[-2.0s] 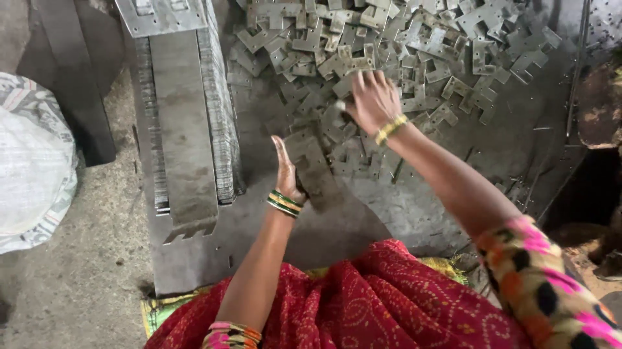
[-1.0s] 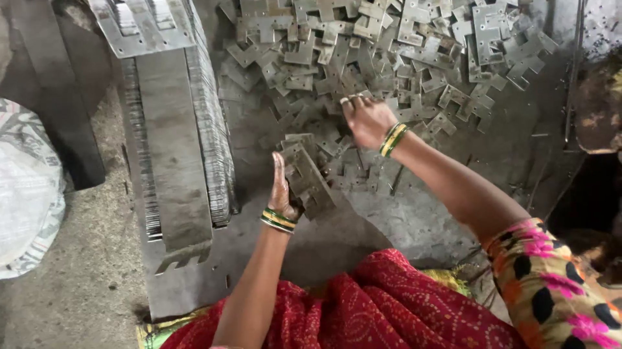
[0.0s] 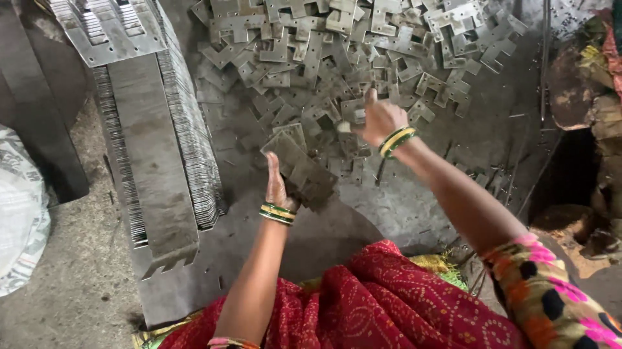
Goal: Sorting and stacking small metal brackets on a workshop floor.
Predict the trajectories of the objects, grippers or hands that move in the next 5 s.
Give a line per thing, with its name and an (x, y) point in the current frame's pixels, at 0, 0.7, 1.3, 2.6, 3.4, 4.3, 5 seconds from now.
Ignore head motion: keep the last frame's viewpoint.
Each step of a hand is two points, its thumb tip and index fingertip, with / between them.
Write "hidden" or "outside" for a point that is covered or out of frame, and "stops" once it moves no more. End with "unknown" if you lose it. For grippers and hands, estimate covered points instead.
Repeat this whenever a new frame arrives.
first bunch of notched metal brackets: (298, 169) (292, 174) (287, 177) (306, 174) (301, 180) (314, 175) (309, 172)
left hand: (267, 154)/(295, 145) (259, 157)/(299, 155) (262, 163)/(296, 161) (279, 166)/(308, 160) (280, 175)/(307, 165) (307, 170)/(322, 169) (277, 164)/(312, 155)
right hand: (346, 135)/(360, 98) (322, 105)/(300, 93) (376, 142)/(373, 118) (362, 144)/(354, 118) (362, 132)/(374, 116) (406, 134)/(426, 117) (360, 157)/(358, 137)

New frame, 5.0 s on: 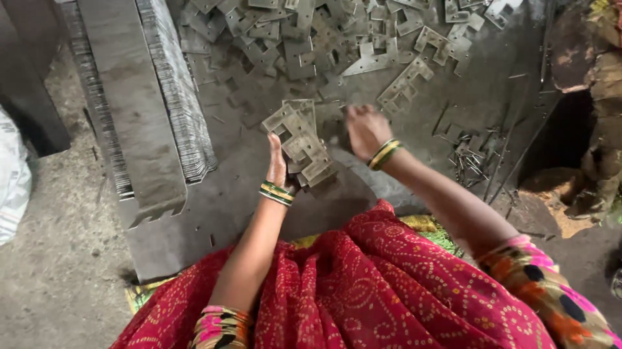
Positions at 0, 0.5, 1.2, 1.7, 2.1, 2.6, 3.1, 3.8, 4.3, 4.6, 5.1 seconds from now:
first bunch of notched metal brackets: (300, 144) (303, 151) (306, 147) (297, 138) (170, 114) (127, 147) (109, 146) (85, 4) stops
left hand: (267, 135)/(304, 127) (258, 137)/(303, 128) (278, 145)/(314, 135) (291, 139)/(298, 126) (176, 147)/(159, 112) (77, 140)/(90, 142) outside/(19, 107) (99, 133)/(32, 124) (149, 127)/(84, 113) (257, 111)/(229, 96) (304, 150)/(258, 108)
right hand: (354, 130)/(353, 108) (355, 124)/(363, 105) (428, 102)/(426, 87) (321, 134)/(309, 94) (157, 74)/(161, 66) (169, 150)/(143, 90) (138, 164)/(108, 92) (115, 87)/(78, 27) unknown

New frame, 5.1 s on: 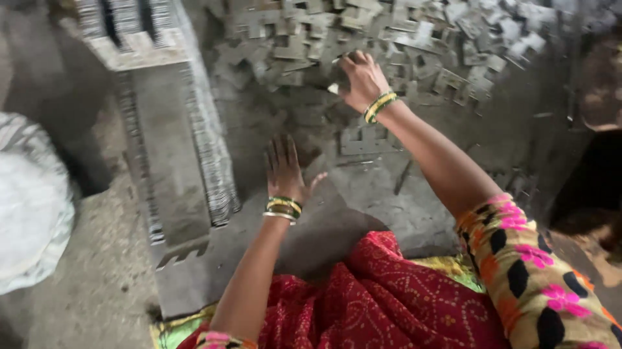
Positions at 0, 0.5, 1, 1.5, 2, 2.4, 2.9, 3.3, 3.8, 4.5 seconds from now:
long thin metal tongs: hidden (518, 175) (422, 125) (314, 67) (331, 79) (351, 97) (348, 131) (370, 118) (353, 113) (395, 53)
left hand: (325, 174)/(284, 136) (326, 174)/(290, 136) (331, 174)/(291, 136) (332, 178)/(292, 139) (330, 188)/(304, 144) (352, 199)/(322, 155) (351, 206)/(335, 163) (336, 180)/(305, 139) (342, 172)/(296, 139) (365, 205)/(328, 169)
right hand: (344, 91)/(346, 62) (509, 197)/(548, 193) (492, 178)/(507, 165) (311, 59)/(310, 28) (374, 111)/(369, 89) (401, 138)/(398, 119) (412, 152)/(405, 137) (428, 149)/(420, 136) (405, 158)/(402, 145) (408, 82)/(408, 71)

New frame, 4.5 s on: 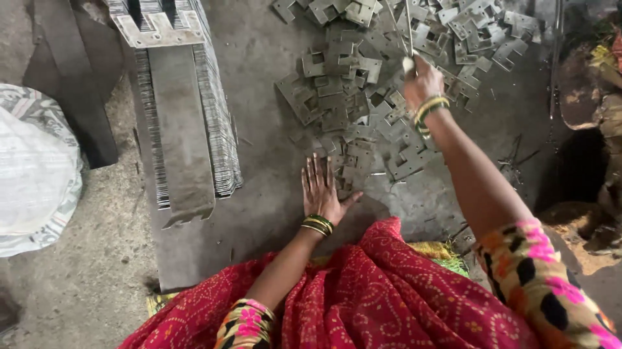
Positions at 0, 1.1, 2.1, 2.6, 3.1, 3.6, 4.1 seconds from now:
long thin metal tongs: (405, 34) (463, 110) (522, 107) stops
second bunch of notched metal brackets: hidden hidden (315, 68) (313, 68) (314, 61) (314, 77) (317, 84)
left hand: (362, 193)/(327, 155) (357, 181)/(330, 145) (324, 84)/(303, 68) (316, 52)/(324, 52) (300, 41)/(322, 45) (318, 68)/(316, 58) (313, 68)/(320, 67)
right hand: (412, 71)/(412, 60) (453, 167)/(460, 149) (395, 13)/outside (388, 53)/(358, 36) (384, 36)/(371, 23) (416, 29)/(406, 3) (395, 37)/(369, 2)

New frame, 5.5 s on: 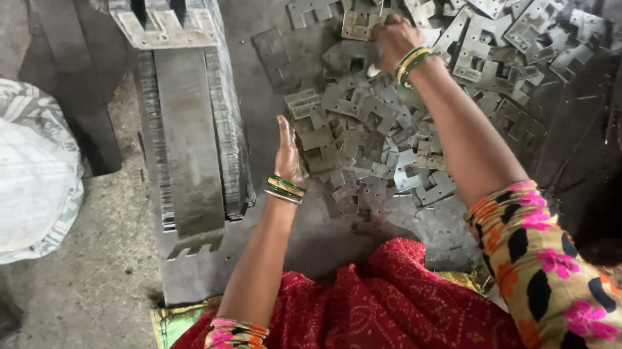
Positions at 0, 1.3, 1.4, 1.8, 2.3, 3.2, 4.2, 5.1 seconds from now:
second bunch of notched metal brackets: (313, 134) (297, 151) (299, 153) (307, 140) (315, 149) (296, 164) (293, 169) (289, 170)
left hand: (276, 117)/(312, 108) (257, 136)/(300, 128) (258, 137)/(302, 127) (266, 134)/(298, 124) (277, 132)/(315, 122) (255, 151)/(298, 141) (259, 157)/(296, 148) (248, 160)/(282, 147)
right hand: (380, 60)/(375, 33) (370, 75)/(345, 54) (370, 72)/(345, 60) (372, 111)/(370, 82) (371, 125)/(363, 103) (343, 96)/(358, 59) (365, 108)/(354, 79) (340, 138)/(313, 124)

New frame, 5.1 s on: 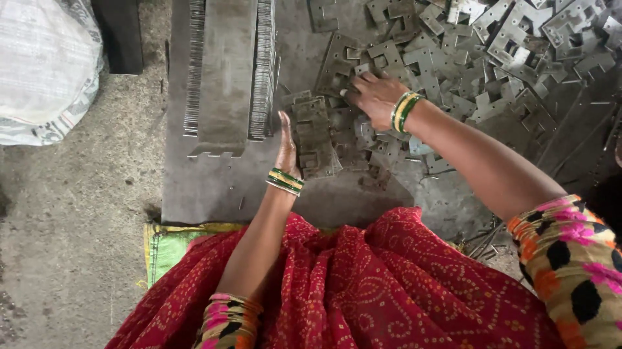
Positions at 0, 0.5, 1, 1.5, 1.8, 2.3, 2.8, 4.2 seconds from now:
left hand: (276, 115)/(309, 110) (280, 115)/(319, 114) (284, 113)/(324, 114) (312, 125)/(326, 125) (307, 125)/(325, 125) (288, 121)/(293, 118) (305, 124)/(308, 118) (318, 131)/(329, 129)
right hand: (373, 116)/(348, 94) (377, 85)/(365, 75) (386, 101)/(387, 66) (384, 101)/(381, 68) (385, 102)/(384, 77) (396, 81)/(408, 60) (396, 90)/(418, 66) (401, 104)/(399, 81)

